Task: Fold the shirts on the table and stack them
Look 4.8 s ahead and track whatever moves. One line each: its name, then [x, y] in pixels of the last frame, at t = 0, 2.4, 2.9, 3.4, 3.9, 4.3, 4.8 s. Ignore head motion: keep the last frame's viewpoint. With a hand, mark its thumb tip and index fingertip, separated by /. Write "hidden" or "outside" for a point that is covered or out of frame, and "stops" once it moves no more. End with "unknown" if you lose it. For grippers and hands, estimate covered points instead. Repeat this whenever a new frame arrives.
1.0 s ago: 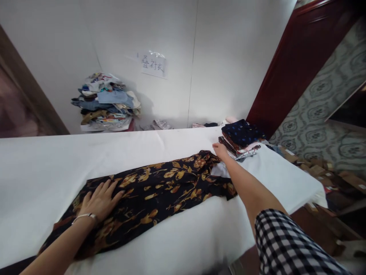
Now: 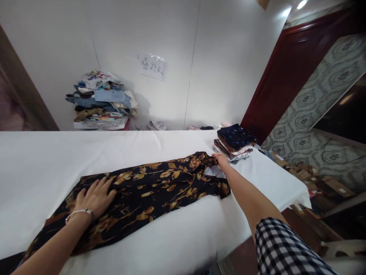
black floral shirt: [149, 191] [193, 184] [191, 180] [150, 193] [143, 195] stops
left hand: [112, 188]/[110, 179] [154, 165]/[150, 169] [139, 182]/[132, 193] [99, 195]/[89, 196] [88, 206]/[79, 209] [89, 206]/[80, 207] [89, 207]/[82, 206]
right hand: [216, 158]/[211, 156] [174, 174]/[171, 167] [156, 197]/[154, 184] [163, 190]/[156, 189] [185, 157]/[182, 155] [181, 165]/[176, 159] [179, 167]/[172, 166]

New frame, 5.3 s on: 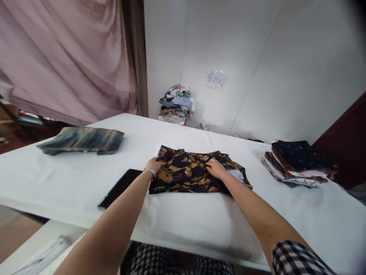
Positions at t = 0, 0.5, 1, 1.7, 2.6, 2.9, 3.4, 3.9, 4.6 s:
black floral shirt: [194, 172] [197, 171] [219, 173] [210, 175] [206, 179] stops
left hand: [165, 163]/[162, 161] [170, 161]/[166, 155] [212, 150]/[205, 145] [191, 166]/[188, 163] [188, 172]/[183, 163] [187, 171]/[182, 163] [195, 159]/[190, 151] [208, 160]/[206, 157] [190, 182]/[189, 178]
right hand: [207, 166]/[204, 166] [207, 168]/[204, 164] [228, 167]/[224, 163] [213, 189]/[208, 177] [234, 176]/[231, 168] [232, 173]/[229, 167] [229, 203]/[225, 205] [216, 184]/[217, 190] [231, 189]/[228, 185]

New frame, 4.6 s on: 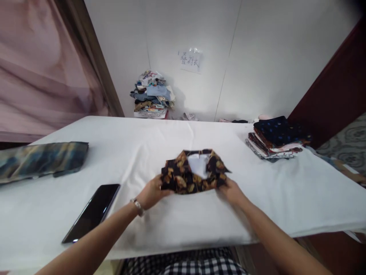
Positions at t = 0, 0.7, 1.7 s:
left hand: [173, 186]/[173, 180] [177, 176]/[174, 177] [187, 198]/[191, 181]
right hand: [217, 181]/[214, 177] [213, 172]/[212, 161] unknown

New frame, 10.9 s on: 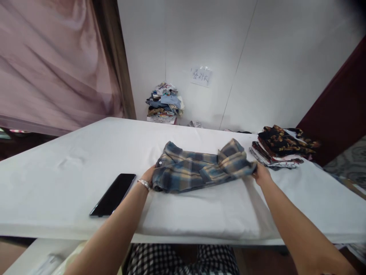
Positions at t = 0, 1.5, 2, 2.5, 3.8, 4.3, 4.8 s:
blue and tan plaid shirt: [203, 170] [200, 179] [203, 180] [201, 181] [213, 181] [211, 164] [207, 180]
right hand: [253, 158]/[251, 158] [233, 177]/[229, 173] [178, 157]/[178, 151] [184, 143]/[185, 145] [222, 164]/[221, 158] [237, 130]/[239, 134] [233, 178]/[228, 172]

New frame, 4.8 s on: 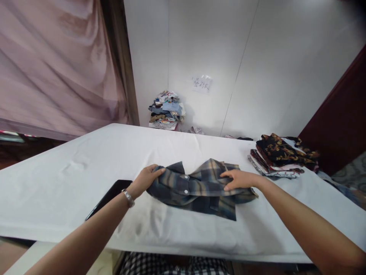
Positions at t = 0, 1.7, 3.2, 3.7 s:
blue and tan plaid shirt: [200, 189] [204, 161] [199, 163] [198, 165]
left hand: [167, 170]/[164, 174] [221, 122]/[218, 109] [221, 170]/[221, 174] [175, 155]/[174, 158]
right hand: [227, 189]/[222, 182] [236, 157]/[237, 155] [223, 173]/[218, 164] [218, 181]/[214, 182]

